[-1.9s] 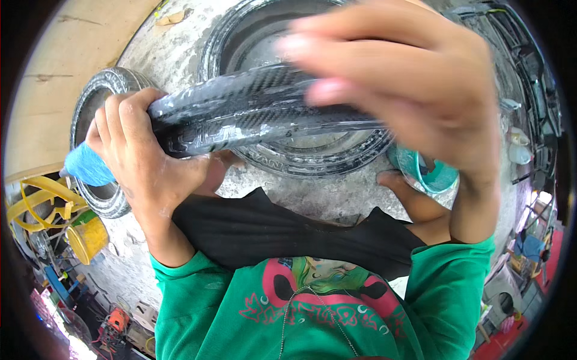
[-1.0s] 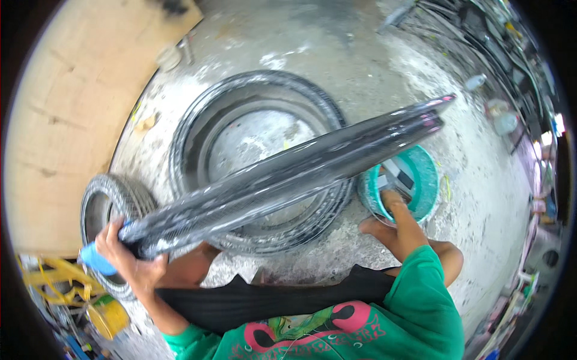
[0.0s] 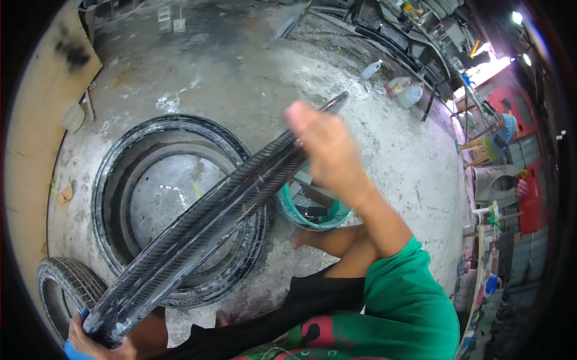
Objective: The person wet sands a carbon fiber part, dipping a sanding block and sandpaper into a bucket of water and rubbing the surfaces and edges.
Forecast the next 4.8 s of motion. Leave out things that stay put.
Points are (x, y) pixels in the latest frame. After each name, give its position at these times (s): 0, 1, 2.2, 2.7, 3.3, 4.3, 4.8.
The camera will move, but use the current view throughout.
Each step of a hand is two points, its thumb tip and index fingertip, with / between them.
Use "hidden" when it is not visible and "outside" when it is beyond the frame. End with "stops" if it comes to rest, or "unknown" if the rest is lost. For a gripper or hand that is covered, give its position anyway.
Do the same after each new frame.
long carbon fiber part with blue-wrapped end: (215, 219) (220, 207) (210, 196) (212, 195) (206, 207) (212, 199) (213, 204)
left hand: (126, 327)/(72, 308) (124, 327)/(69, 305) (103, 315)/(64, 305) (107, 312)/(66, 301) (112, 321)/(69, 312) (116, 316)/(72, 302) (112, 323)/(71, 311)
right hand: (309, 137)/(291, 113) (321, 142)/(305, 111) (341, 115)/(329, 91) (344, 110)/(336, 85) (312, 139)/(296, 115) (337, 108)/(336, 93) (304, 136)/(299, 112)

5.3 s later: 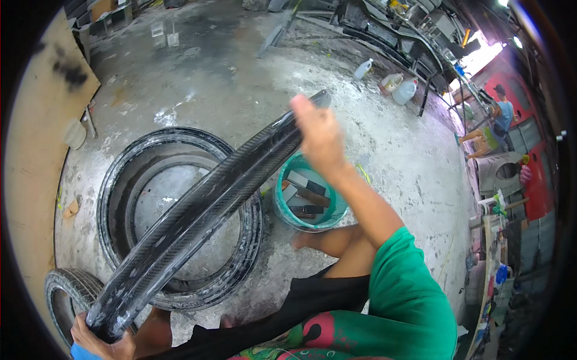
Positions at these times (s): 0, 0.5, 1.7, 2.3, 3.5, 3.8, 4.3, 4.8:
long carbon fiber part with blue-wrapped end: (204, 207) (203, 203) (199, 198) (174, 214) (115, 258) (120, 267) (116, 277) (123, 272)
black sanding block with sandpaper: hidden hidden (338, 106) (303, 195) (178, 184) (106, 246) (143, 213) (165, 190)
left hand: (114, 320)/(75, 310) (121, 317)/(76, 304) (113, 309)/(71, 296) (114, 304)/(71, 291) (110, 295)/(68, 271) (109, 310)/(71, 289) (110, 308)/(70, 284) (113, 306)/(73, 281)
right hand: (312, 125)/(300, 99) (323, 113)/(315, 89) (342, 112)/(339, 98) (307, 206)/(303, 202) (186, 193)/(160, 186) (124, 264)/(101, 270) (144, 213)/(121, 223) (178, 198)/(154, 188)

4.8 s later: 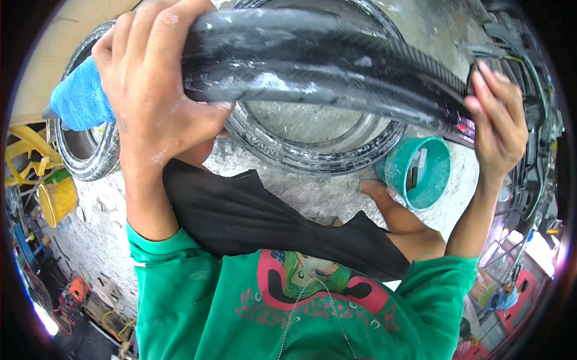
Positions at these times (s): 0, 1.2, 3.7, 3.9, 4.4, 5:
long carbon fiber part with blue-wrapped end: (320, 61) hidden (365, 103) (377, 98) (368, 71) (344, 78)
black sanding block with sandpaper: (473, 83) (507, 133) (492, 112) (504, 121) (500, 116) (490, 101)
right hand: (466, 96)/(471, 71) (498, 144)/(505, 124) (490, 131)/(498, 113) (502, 125)/(503, 116) (497, 118)/(499, 106) (484, 110)/(488, 86)

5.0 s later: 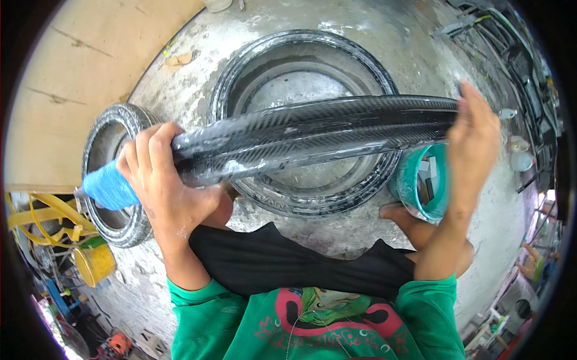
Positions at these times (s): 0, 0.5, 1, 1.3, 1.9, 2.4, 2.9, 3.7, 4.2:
long carbon fiber part with blue-wrapped end: (311, 132) (305, 139) (333, 144) (329, 133) (342, 120) (321, 129) (289, 144) (265, 157) (276, 159)
black sanding block with sandpaper: (461, 92) (478, 102) (492, 112) (491, 113) (489, 116) (425, 186) (486, 136) (308, 117) (318, 112)
left hand: (209, 172)/(176, 127) (212, 174)/(182, 127) (222, 179)/(177, 131) (207, 177)/(155, 139) (210, 171)/(157, 129) (210, 170)/(172, 129) (204, 175)/(176, 133) (198, 183)/(171, 145) (203, 186)/(172, 153)
right hand: (458, 104)/(454, 76) (473, 107)/(470, 85) (489, 112)/(489, 97) (424, 114)/(422, 86) (488, 129)/(489, 115) (419, 189)/(419, 191) (484, 146)/(484, 124) (310, 146)/(285, 126) (327, 148)/(306, 123)

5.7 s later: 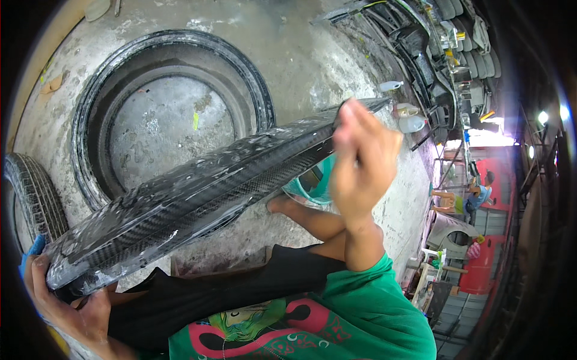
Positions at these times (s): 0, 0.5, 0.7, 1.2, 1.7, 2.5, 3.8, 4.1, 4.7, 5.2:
long carbon fiber part with blue-wrapped end: (207, 192) (207, 191) (225, 178) (217, 184) (197, 180) (207, 118) (151, 174) (133, 184) (120, 186) (114, 217)
black sanding block with sandpaper: (344, 115) (364, 110) (385, 99) (356, 111) (317, 130) (356, 134) (231, 111) (324, 108) (138, 126) (86, 161)
left hand: (82, 269)/(34, 248) (88, 278)/(36, 253) (91, 266)/(38, 239) (80, 263)/(34, 240) (72, 254)/(26, 231) unknown
right hand: (359, 110)/(362, 100) (368, 110)/(367, 102) (381, 95)/(380, 92) (351, 112)/(353, 104) (304, 136)/(311, 123) (351, 139)/(362, 91) (206, 160)/(172, 132) (299, 125)/(291, 95) (168, 145)/(127, 123) (160, 193)/(109, 170)

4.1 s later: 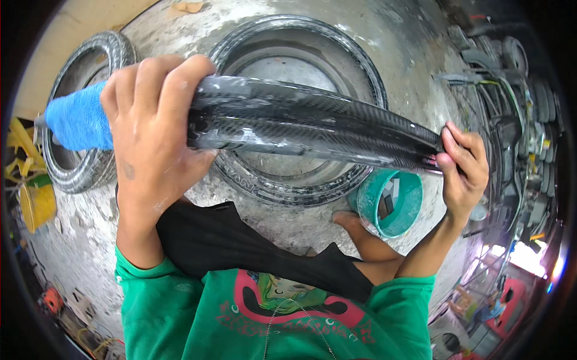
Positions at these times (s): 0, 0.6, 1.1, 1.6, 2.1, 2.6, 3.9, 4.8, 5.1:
long carbon fiber part with blue-wrapped end: (302, 121) (279, 118) (255, 137) (270, 136) (283, 133) (318, 150) (334, 150) (356, 138) (348, 130)
black sanding block with sandpaper: (447, 144) (354, 87) (300, 79) (379, 122) (421, 147) (468, 152) (439, 125) (475, 167) hidden
left hand: (195, 129)/(194, 65) (189, 128)/(180, 66) (190, 139)/(168, 88) (183, 148)/(166, 92) (183, 146)/(175, 81) (197, 159)/(163, 93) (178, 144)/(141, 88) (190, 131)/(147, 71) (173, 122)/(137, 67)
right hand: (426, 148)/(433, 125) (362, 111)/(352, 80) (345, 137)/(323, 98) (356, 155)/(356, 121) (390, 151)/(399, 138) (452, 148)/(468, 139) (437, 142)/(440, 126) (474, 171)/(474, 163) (450, 166)/(466, 152)

